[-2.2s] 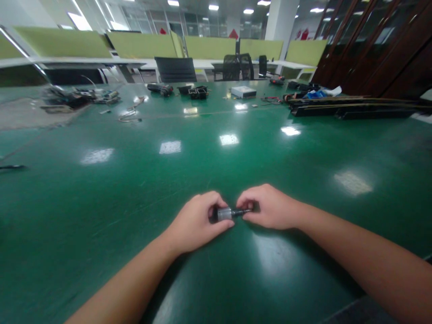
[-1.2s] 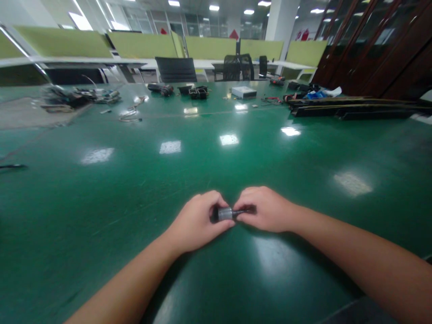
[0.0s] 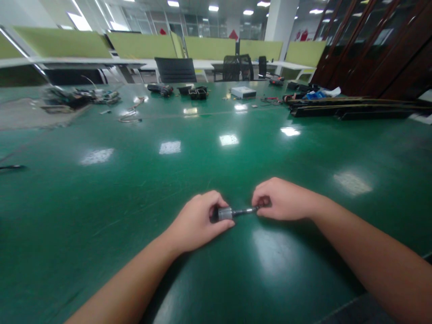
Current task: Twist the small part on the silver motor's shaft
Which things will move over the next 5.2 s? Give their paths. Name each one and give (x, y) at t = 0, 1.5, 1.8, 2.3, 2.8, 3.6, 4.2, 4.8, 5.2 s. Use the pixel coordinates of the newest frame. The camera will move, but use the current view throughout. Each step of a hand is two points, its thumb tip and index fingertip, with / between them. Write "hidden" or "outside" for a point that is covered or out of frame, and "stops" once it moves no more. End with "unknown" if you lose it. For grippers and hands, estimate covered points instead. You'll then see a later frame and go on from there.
small dark metal shaft part: (256, 208) (236, 212) (236, 212) (241, 212) (255, 210) (239, 212) stops
right hand: (259, 213)/(255, 212) (239, 217)/(237, 214) (241, 217)/(238, 215) (244, 217)/(241, 215) (258, 215)/(254, 212) (243, 218)/(241, 214) (242, 218)/(235, 215) stops

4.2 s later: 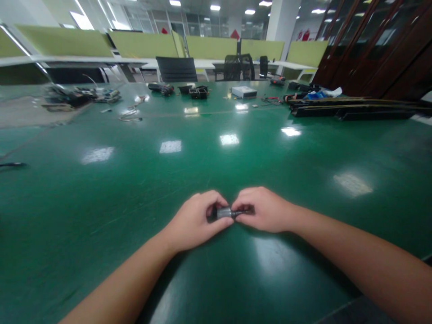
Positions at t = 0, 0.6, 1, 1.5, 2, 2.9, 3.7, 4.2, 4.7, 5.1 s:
small dark metal shaft part: (234, 213) (234, 213) (234, 213) (236, 213) (245, 212) (245, 212) (236, 212) stops
right hand: (239, 218)/(233, 216) (237, 219)/(234, 216) (239, 218)/(235, 216) (239, 220)/(237, 217) (248, 218)/(247, 215) (248, 218)/(246, 215) (241, 218)/(234, 214) (239, 219)/(234, 214) (236, 218)/(234, 215) (240, 217)/(237, 215)

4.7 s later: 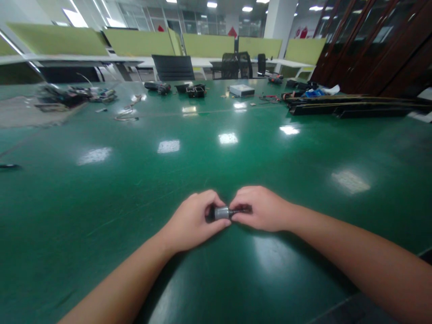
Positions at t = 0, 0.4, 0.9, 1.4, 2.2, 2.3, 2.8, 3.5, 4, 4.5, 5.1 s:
small dark metal shaft part: (232, 212) (233, 212) (238, 212) (248, 206) (232, 208) (232, 210) (232, 209) (233, 208) (236, 210) (239, 208) (252, 200)
right hand: (234, 218)/(232, 215) (237, 217)/(235, 215) (241, 217)/(239, 216) (252, 209)/(249, 206) (235, 214)/(232, 212) (236, 215)/(232, 212) (237, 215)/(232, 212) (236, 213)/(233, 210) (239, 215)/(236, 212) (242, 214)/(240, 211) (254, 206)/(253, 204)

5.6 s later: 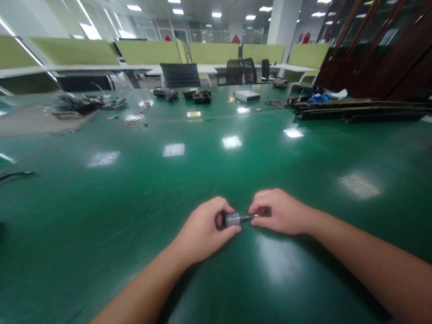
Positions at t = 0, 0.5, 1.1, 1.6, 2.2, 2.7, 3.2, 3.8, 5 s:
small dark metal shaft part: (250, 217) (243, 216) (247, 217) (246, 216) (247, 217) (246, 218) (250, 218) (252, 218) (262, 217)
right hand: (252, 224)/(251, 220) (247, 222)/(242, 218) (250, 222)/(246, 219) (251, 223)/(245, 219) (251, 223)/(246, 219) (251, 224)/(246, 221) (255, 224)/(250, 221) (256, 224)/(253, 221) (265, 223)/(263, 220)

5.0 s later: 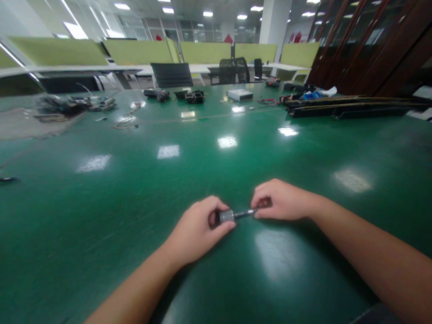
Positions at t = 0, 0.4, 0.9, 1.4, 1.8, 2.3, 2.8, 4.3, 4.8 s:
small dark metal shaft part: (254, 211) (241, 214) (241, 213) (241, 213) (241, 213) (243, 214) (247, 213) (259, 210) (251, 213)
right hand: (257, 217)/(255, 214) (245, 219)/(242, 215) (246, 218)/(241, 216) (244, 219)/(239, 216) (243, 220)/(239, 216) (246, 219)/(243, 217) (249, 219)/(248, 217) (264, 215)/(260, 213) (253, 219)/(251, 216)

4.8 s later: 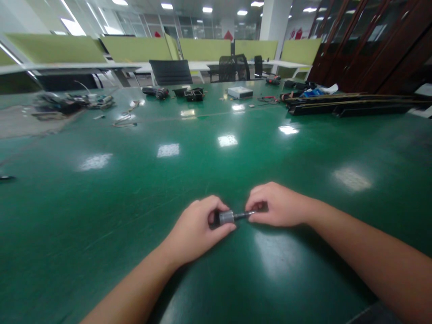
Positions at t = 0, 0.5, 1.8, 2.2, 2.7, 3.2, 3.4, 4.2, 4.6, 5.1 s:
small dark metal shaft part: (248, 214) (240, 215) (237, 216) (237, 215) (240, 213) (252, 213) (264, 212) (257, 213) (237, 217) (237, 218)
right hand: (251, 221)/(249, 218) (246, 221)/(239, 218) (241, 223)/(236, 218) (242, 221)/(237, 216) (244, 219)/(242, 215) (257, 218)/(255, 215) (269, 217)/(265, 214) (260, 220)/(257, 217) (242, 225)/(234, 219) (244, 223)/(236, 221)

